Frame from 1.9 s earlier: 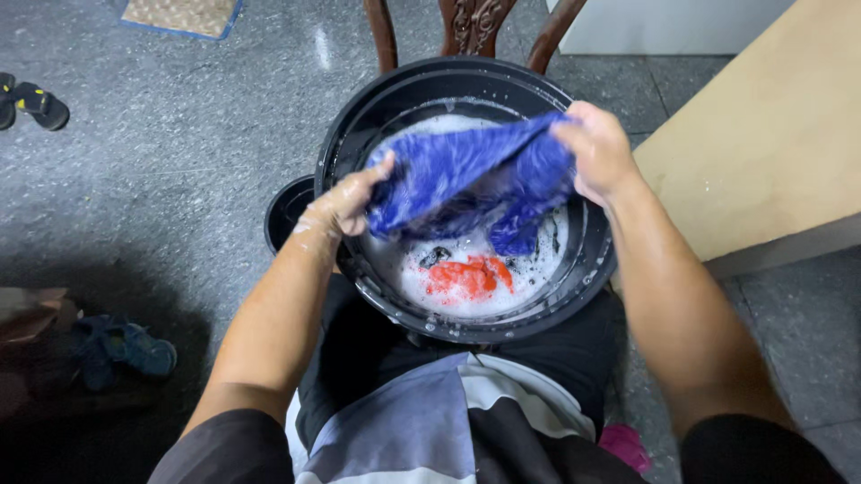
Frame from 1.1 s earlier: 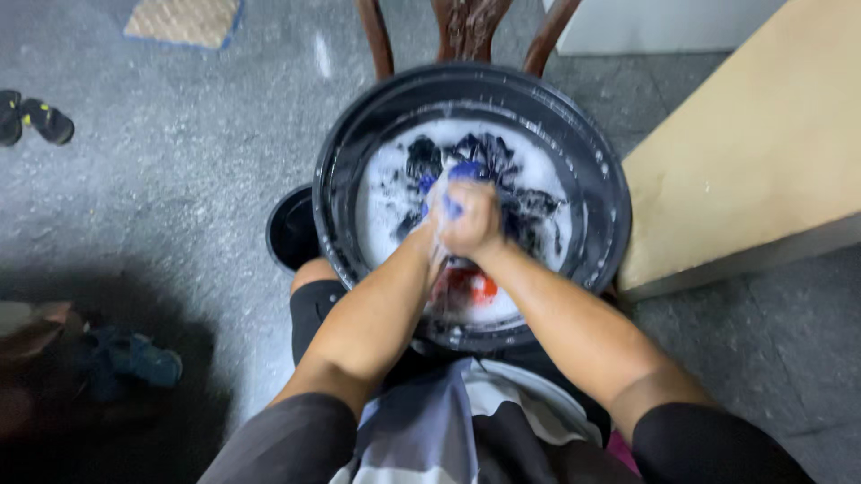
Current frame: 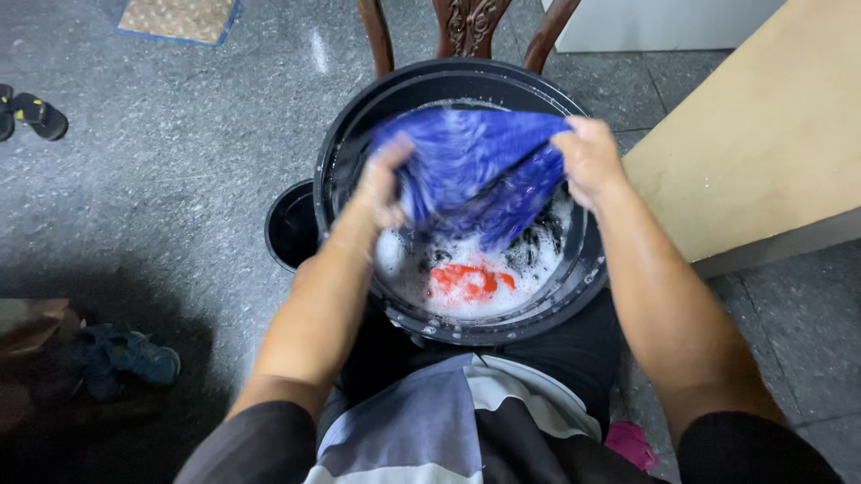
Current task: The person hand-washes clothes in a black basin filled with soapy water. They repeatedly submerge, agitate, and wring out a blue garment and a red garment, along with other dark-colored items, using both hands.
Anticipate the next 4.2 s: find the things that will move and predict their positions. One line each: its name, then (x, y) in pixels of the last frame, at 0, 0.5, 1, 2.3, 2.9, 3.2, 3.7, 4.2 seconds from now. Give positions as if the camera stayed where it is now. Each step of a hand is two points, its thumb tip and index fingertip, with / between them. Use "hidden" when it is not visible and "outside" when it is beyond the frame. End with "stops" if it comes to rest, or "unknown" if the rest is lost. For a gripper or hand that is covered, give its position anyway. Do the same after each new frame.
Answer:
blue garment: (474, 172) (466, 196) (434, 198) (451, 165) (458, 162) (481, 182) (450, 158) (462, 166)
left hand: (410, 138)/(436, 145) (406, 137)/(456, 144) (470, 152)/(489, 162) (321, 100)/(372, 94) (467, 145)/(490, 150) (448, 119)/(464, 111) (412, 138)/(427, 131) (327, 109)/(379, 113)
right hand: (531, 148)/(529, 140) (499, 180)/(486, 164) (472, 154)/(482, 161) (545, 184)/(530, 161) (486, 129)/(496, 144) (534, 128)/(540, 148) (531, 187)/(527, 180) (574, 170)/(558, 149)

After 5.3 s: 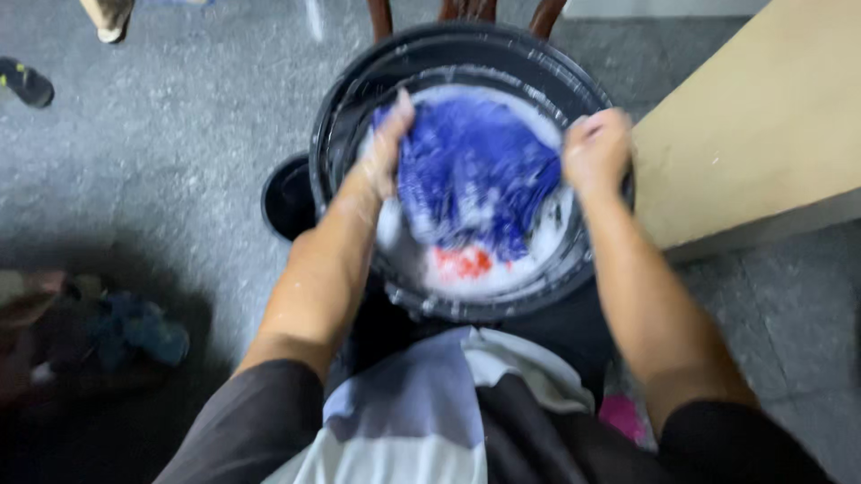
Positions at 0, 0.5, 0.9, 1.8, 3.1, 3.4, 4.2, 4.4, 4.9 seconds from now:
blue garment: (471, 172) (459, 162) (413, 177) (462, 157) (429, 185) (481, 166) (484, 150) (462, 170) (500, 178)
left hand: (414, 121)/(442, 136) (357, 86)/(376, 101) (463, 122)/(487, 137) (435, 110)/(459, 117) (500, 150)/(510, 164) (450, 109)/(470, 119) (399, 85)/(449, 96) (472, 128)/(499, 148) (498, 112)/(503, 134)
right hand: (556, 146)/(560, 155) (579, 142)/(577, 145) (443, 154)/(461, 163) (517, 193)/(527, 166) (512, 156)/(517, 165) (552, 140)/(572, 134) (557, 152)/(550, 147) (505, 153)/(504, 157) (542, 158)/(548, 161)

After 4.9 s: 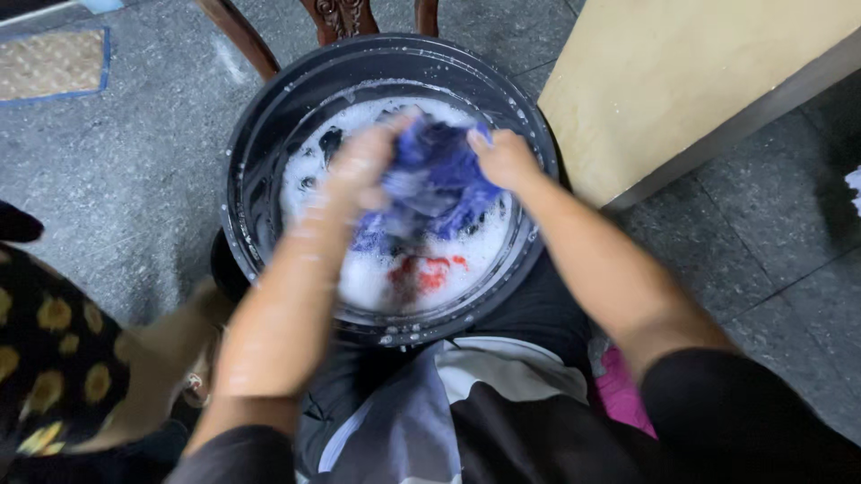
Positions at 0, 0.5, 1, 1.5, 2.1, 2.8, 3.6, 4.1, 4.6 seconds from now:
blue garment: (433, 181) (391, 157) (404, 159) (352, 165) (385, 165) (382, 165) (336, 170) (321, 156) (365, 167)
left hand: (406, 119)/(421, 138) (399, 158)/(389, 140) (417, 164)/(421, 158) (402, 147)/(416, 147) (347, 130)/(350, 131) (339, 143)/(342, 145) (335, 130)/(363, 137) (365, 124)/(382, 144) (391, 148)/(399, 145)
right hand: (471, 148)/(479, 149) (457, 170)/(480, 149) (479, 109)/(481, 106) (391, 147)/(396, 151) (427, 90)/(426, 113) (427, 91)/(432, 102) (340, 192)/(350, 193) (388, 109)/(405, 130) (406, 92)/(411, 108)

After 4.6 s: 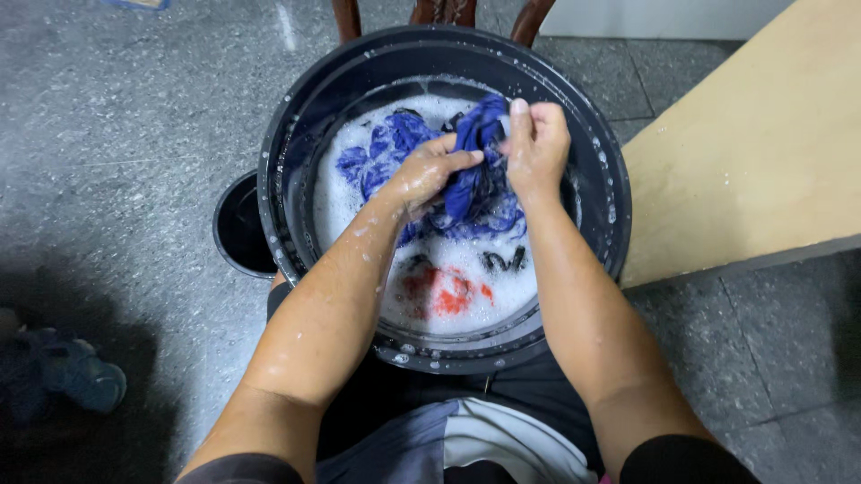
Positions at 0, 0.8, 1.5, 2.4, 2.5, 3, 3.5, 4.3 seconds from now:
blue garment: (444, 168) (424, 182) (442, 177) (391, 166) (382, 164) (428, 186) (354, 124) (426, 188)
left hand: (482, 156)/(488, 155) (420, 126)/(417, 117) (434, 133)/(428, 139) (452, 139)/(464, 149) (455, 136)/(465, 148) (446, 147)/(454, 140) outside (474, 182)/(467, 177)
right hand: (510, 106)/(507, 123) (448, 182)/(451, 164) (524, 117)/(501, 119) (435, 153)/(437, 163) (438, 146)/(442, 158) (461, 166)/(460, 125) (494, 153)/(498, 144) (491, 139)/(480, 142)

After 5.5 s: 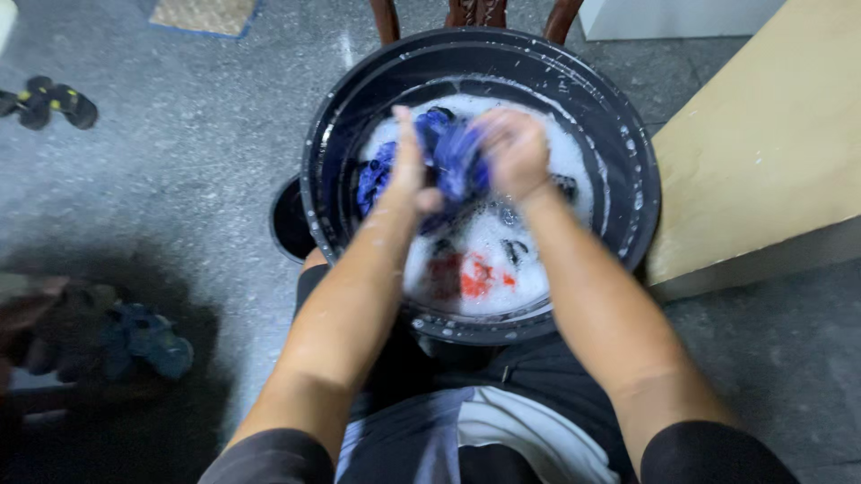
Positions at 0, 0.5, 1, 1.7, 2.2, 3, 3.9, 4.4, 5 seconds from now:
blue garment: (437, 161) (420, 165) (457, 172) (431, 158) (445, 163) (404, 160) (467, 169) (460, 177) (453, 177)
left hand: (395, 102)/(427, 126) (479, 127)/(488, 143) (476, 157)/(444, 117) (486, 163)/(483, 115) (481, 125)/(494, 129) (484, 115)/(497, 129) (477, 117)/(466, 131) (452, 154)/(468, 126) (483, 148)/(482, 143)
right hand: (489, 119)/(483, 126) (490, 119)/(497, 126) (507, 145)/(498, 136) (531, 121)/(527, 121) (526, 114)/(522, 112) (454, 156)/(468, 164) (542, 112)/(506, 142) (546, 100)/(540, 102) (551, 100)/(539, 111)

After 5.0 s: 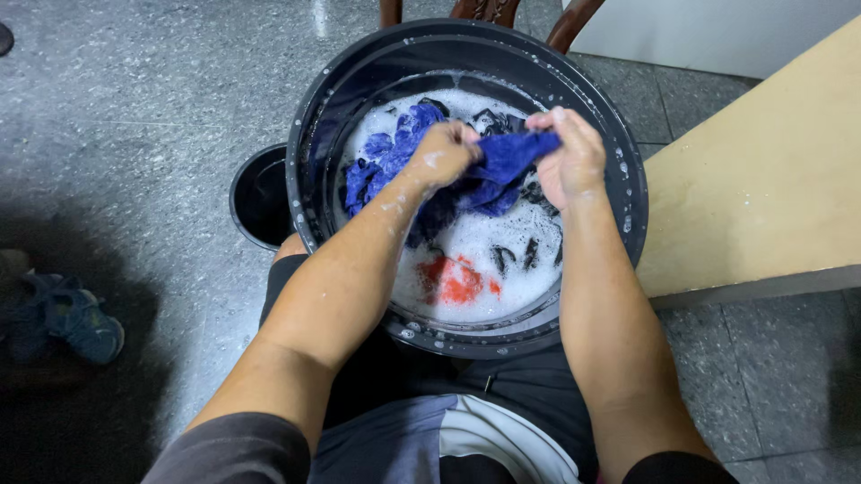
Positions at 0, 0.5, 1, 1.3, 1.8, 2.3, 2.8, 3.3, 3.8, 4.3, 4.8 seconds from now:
blue garment: (451, 172) (450, 171) (410, 160) (405, 172) (457, 153) (403, 146) (442, 163) (484, 152) (420, 147) (473, 159) (467, 113)
left hand: (483, 146)/(482, 140) (428, 172)/(447, 148) (453, 194)/(458, 173) (455, 211)/(449, 195) (436, 134)/(426, 138) (447, 122)/(469, 128) (469, 79)/(478, 93) (484, 122)/(465, 140) (475, 122)/(492, 138) (487, 114)/(513, 127) (379, 49)/(433, 33)
right hand: (561, 108)/(547, 117) (518, 169)/(514, 158) (486, 214)/(486, 196) (475, 224)/(476, 216) (536, 113)/(527, 113) (453, 138)/(459, 136) (475, 152)/(481, 162) (640, 89)/(605, 102) (494, 112)/(496, 125) (545, 102)/(517, 103) (533, 106)/(526, 74)

